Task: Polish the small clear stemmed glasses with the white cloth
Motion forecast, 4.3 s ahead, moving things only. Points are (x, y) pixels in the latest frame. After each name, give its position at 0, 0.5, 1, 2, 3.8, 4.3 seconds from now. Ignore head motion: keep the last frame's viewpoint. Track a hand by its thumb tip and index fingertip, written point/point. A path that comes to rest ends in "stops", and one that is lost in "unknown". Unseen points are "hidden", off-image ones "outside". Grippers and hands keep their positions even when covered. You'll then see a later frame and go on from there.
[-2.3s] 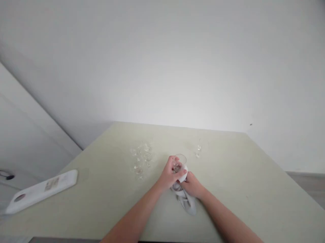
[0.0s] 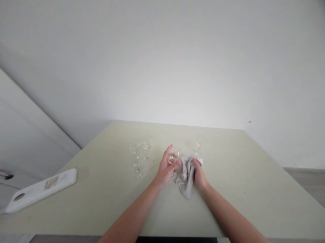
white cloth: (187, 176) (185, 173) (184, 177) (186, 180) (188, 186) (189, 187)
small clear stemmed glass: (174, 160) (176, 161) (181, 166) (181, 166) (180, 171) (180, 171)
left hand: (179, 162)/(172, 147) (181, 167)/(177, 156) (179, 171)/(185, 160) (169, 156)/(170, 168) (168, 156)/(165, 165) (168, 155)/(165, 164)
right hand: (193, 158)/(183, 160) (188, 168)/(183, 154) (181, 171)/(183, 156) (183, 169)/(186, 161) (182, 175)/(184, 173) (181, 174)/(181, 175)

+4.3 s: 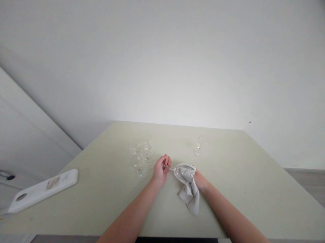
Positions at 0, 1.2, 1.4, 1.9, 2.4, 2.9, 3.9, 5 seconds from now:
white cloth: (189, 187) (189, 176) (188, 175) (188, 174) (186, 184) (187, 187) (187, 186) (184, 178)
small clear stemmed glass: (181, 171) (182, 163) (184, 163) (191, 160) (181, 168) (180, 167) (180, 166) (171, 160)
left hand: (168, 156)/(166, 165) (169, 155)/(167, 165) (173, 157)/(170, 167) (184, 165)/(181, 171) (180, 165)/(181, 162) (179, 164)/(181, 157) (178, 164)/(180, 158) (176, 163)/(175, 159)
right hand: (182, 174)/(181, 175) (189, 168)/(182, 164) (184, 167)/(183, 166) (184, 165)/(184, 167) (179, 178)/(176, 189) (180, 177)/(177, 187) (180, 177)/(178, 188) (177, 171)/(175, 179)

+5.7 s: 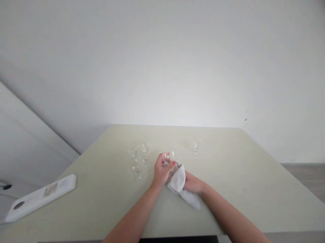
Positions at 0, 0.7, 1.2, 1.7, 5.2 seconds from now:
white cloth: (180, 184) (180, 196) (180, 196) (180, 195) (179, 178)
small clear stemmed glass: (169, 161) (179, 165) (184, 163) (187, 162) (197, 154)
small clear stemmed glass: (138, 171) (138, 171) (138, 171) (138, 171) (175, 172)
left hand: (175, 161)/(170, 155) (183, 170)/(181, 157) (183, 171)/(181, 171) (184, 173)/(186, 172) (174, 174)/(173, 171)
right hand: (173, 188)/(170, 180) (178, 203)/(174, 202) (178, 203)/(172, 200) (177, 205)/(171, 199) (181, 181)/(172, 169)

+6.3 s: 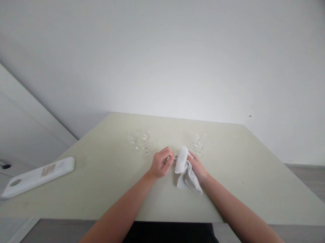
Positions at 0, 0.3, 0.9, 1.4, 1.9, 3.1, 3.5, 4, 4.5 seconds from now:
left hand: (173, 155)/(171, 160) (168, 147)/(169, 157) (168, 149)/(170, 156) (169, 150)/(171, 154) stops
right hand: (184, 155)/(181, 155) (181, 161)/(183, 153) (182, 160)/(184, 153) (181, 161)/(184, 152) (180, 165)/(181, 154) (182, 161)/(181, 155) stops

